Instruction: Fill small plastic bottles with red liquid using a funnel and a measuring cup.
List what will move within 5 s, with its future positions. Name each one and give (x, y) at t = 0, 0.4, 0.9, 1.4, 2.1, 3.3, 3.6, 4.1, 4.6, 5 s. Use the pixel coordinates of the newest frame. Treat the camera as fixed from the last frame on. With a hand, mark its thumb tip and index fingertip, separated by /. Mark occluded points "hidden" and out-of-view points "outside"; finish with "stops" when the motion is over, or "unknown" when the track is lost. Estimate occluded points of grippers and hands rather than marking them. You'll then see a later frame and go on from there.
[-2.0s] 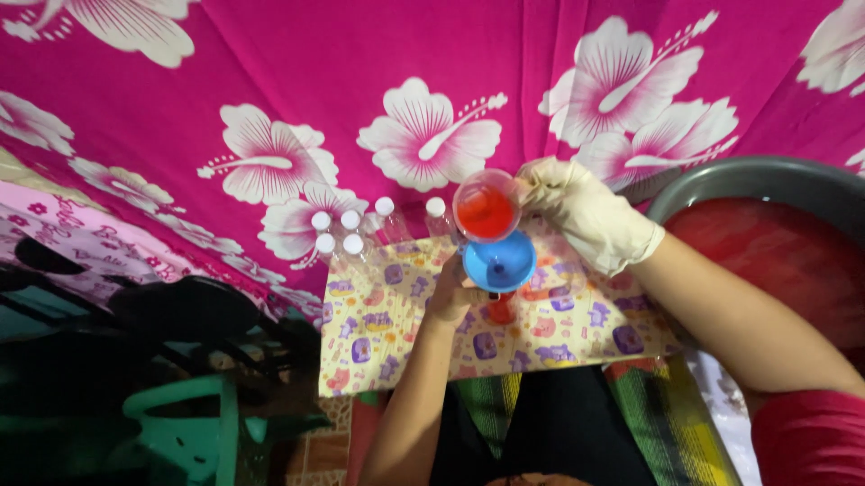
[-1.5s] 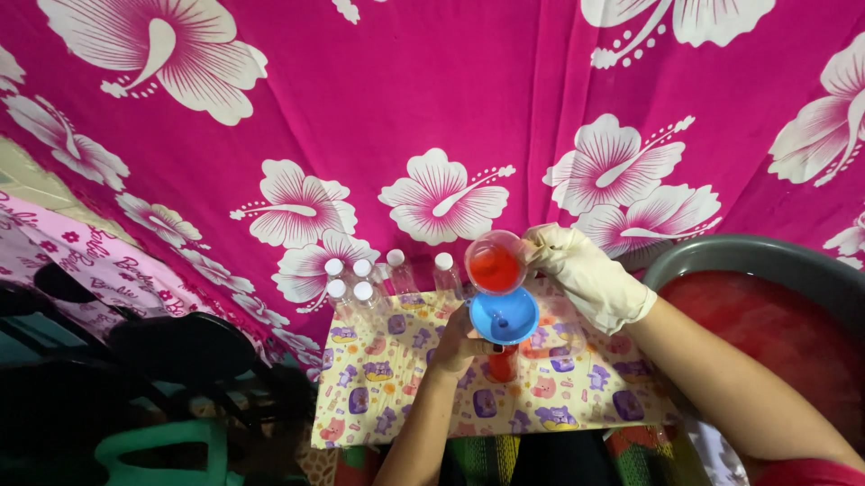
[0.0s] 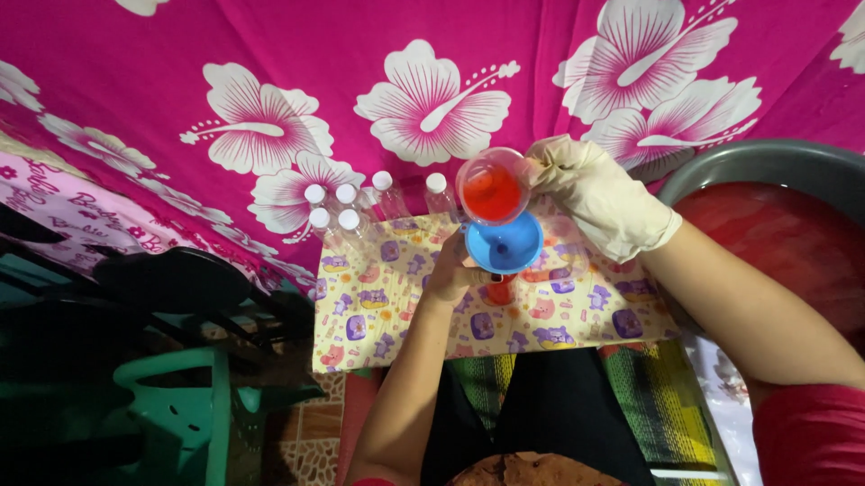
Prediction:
clear plastic measuring cup: (493, 188) (494, 187) (493, 186) (492, 188) (491, 186) (492, 180) (492, 177) (498, 174) (530, 162) (521, 171)
right hand: (521, 164)/(528, 179) (516, 170)/(529, 181) (522, 160)/(540, 178) (531, 151)/(556, 168) (527, 156)/(552, 167) (508, 165)/(525, 183) (510, 157)/(526, 179) (524, 153)/(538, 176) (561, 135)/(574, 159) (540, 148)/(555, 170)

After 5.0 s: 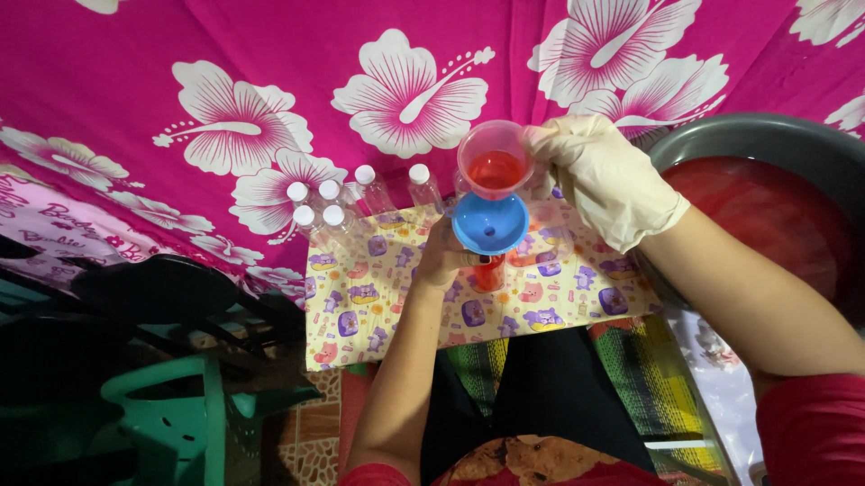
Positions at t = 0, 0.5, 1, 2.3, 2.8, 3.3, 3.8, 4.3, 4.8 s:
clear plastic measuring cup: (496, 161) (491, 171) (495, 165) (577, 160) (573, 164) (570, 165) stops
blue plastic funnel: (489, 224) (489, 227) (489, 224) (471, 210) (461, 198) (468, 191) (479, 192) stops
left hand: (495, 259)/(483, 206) (497, 260)/(482, 206) (497, 257)/(483, 210) (469, 242)/(467, 192) (460, 226)/(457, 190) (473, 214)/(468, 196) (483, 224)/(483, 205) (480, 223)/(480, 209) (480, 227)/(479, 198)
right hand: (514, 137)/(529, 157) (508, 163)/(516, 174) (514, 138)/(529, 163) (605, 141)/(600, 150) (601, 150)/(603, 156) (591, 147)/(602, 169) stops

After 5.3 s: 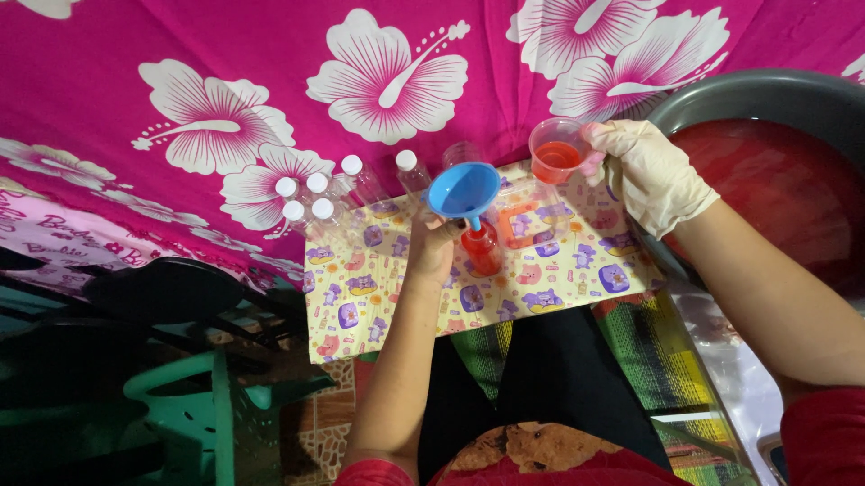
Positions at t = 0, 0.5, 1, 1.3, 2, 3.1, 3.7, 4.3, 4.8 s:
clear plastic measuring cup: (558, 150) (558, 150) (557, 151) (557, 153) (563, 160) (567, 160) (562, 162) (571, 200) (563, 216)
blue plastic funnel: (464, 192) (458, 184) (459, 182) (465, 184) (488, 169) (513, 196) (511, 192) (512, 178) (507, 176)
left hand: (465, 217)/(465, 194) (457, 202)/(452, 187) (462, 181)/(452, 183) (466, 210)/(462, 183) (479, 195)/(482, 159) (508, 226)/(513, 188) (506, 254)/(509, 204) (500, 305)/(501, 245) (474, 326)/(473, 254)
right hand: (577, 130)/(590, 153) (579, 131)/(589, 150) (577, 131)/(587, 151) (578, 130)/(588, 149) (581, 140)/(589, 159) (586, 139)/(592, 161) (580, 145)/(588, 166) (589, 190)/(595, 209) (581, 213)/(582, 226)

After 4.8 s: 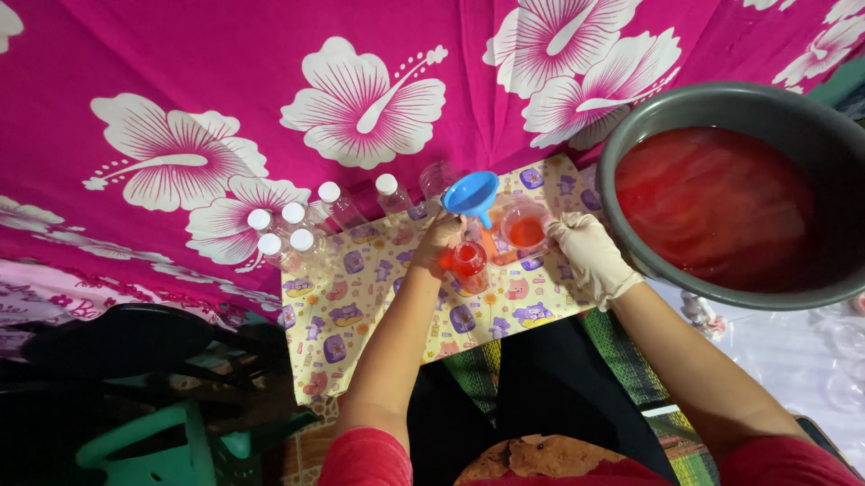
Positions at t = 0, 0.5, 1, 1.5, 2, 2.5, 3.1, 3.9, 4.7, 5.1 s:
clear plastic measuring cup: (526, 227) (511, 234) (507, 248) (508, 256) (492, 264) stops
blue plastic funnel: (470, 194) (469, 205) (497, 217) (505, 228) (510, 244) (493, 235) stops
left hand: (451, 343)/(444, 270) (506, 270)/(486, 193) (509, 258)/(488, 189) (501, 262)/(500, 211) (485, 256)/(496, 225) (454, 229)/(462, 213) (424, 260)/(417, 241) (416, 262)/(417, 242) (457, 297)/(447, 258) (419, 287)/(407, 256)
right hand: (542, 222)/(545, 235) (524, 221)/(535, 217) (534, 230)/(540, 211) (531, 220)/(533, 220) (536, 210)/(536, 213) (564, 231)/(548, 226) (526, 211)/(523, 213) (550, 131)/(548, 136) (610, 136)/(606, 140) (672, 140)/(668, 143)

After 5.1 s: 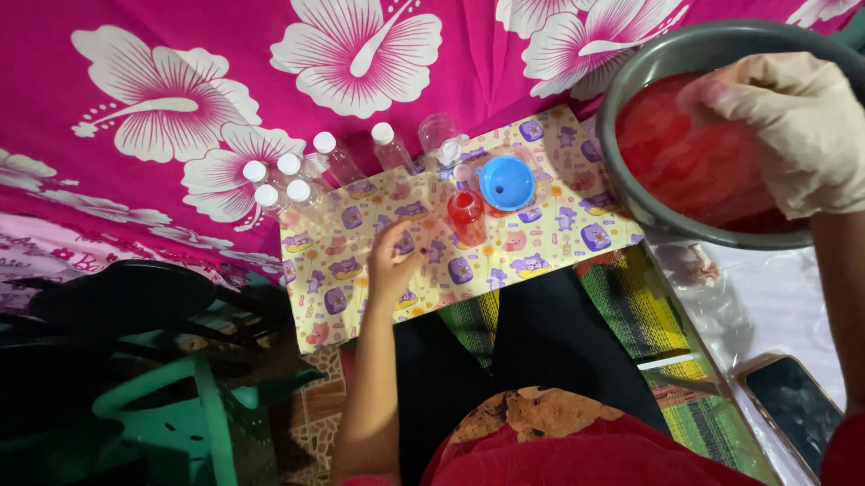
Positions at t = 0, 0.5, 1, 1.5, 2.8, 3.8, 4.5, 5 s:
clear plastic measuring cup: (504, 197) (504, 197) (504, 197) (504, 197) (504, 197) (496, 201) (529, 192) (533, 197)
blue plastic funnel: (507, 182) (507, 182) (507, 182) (507, 182) (507, 182) (502, 187) (535, 174) (537, 184)
small plastic bottle of red liquid: (468, 217) (468, 217) (468, 217) (481, 203) (366, 255) (422, 243) (460, 231) (468, 232)
clear rectangular plastic tub: (508, 182) (508, 182) (508, 182) (508, 182) (508, 182) (502, 193) (532, 184) (534, 185)
left hand: (423, 252)/(410, 220) (362, 266)/(356, 241) (461, 235)/(436, 194) (487, 219)/(461, 186) (434, 262)/(405, 220) (466, 262)/(447, 223) (491, 255)/(468, 213) (467, 262)/(463, 213)
right hand: (699, 87)/(695, 90) (716, 113)/(708, 115) (787, 105)/(781, 108) (753, 127)/(745, 127) (482, 134)/(489, 116) (539, 193)/(538, 196) (566, 197)/(567, 205) (579, 195)/(579, 204)

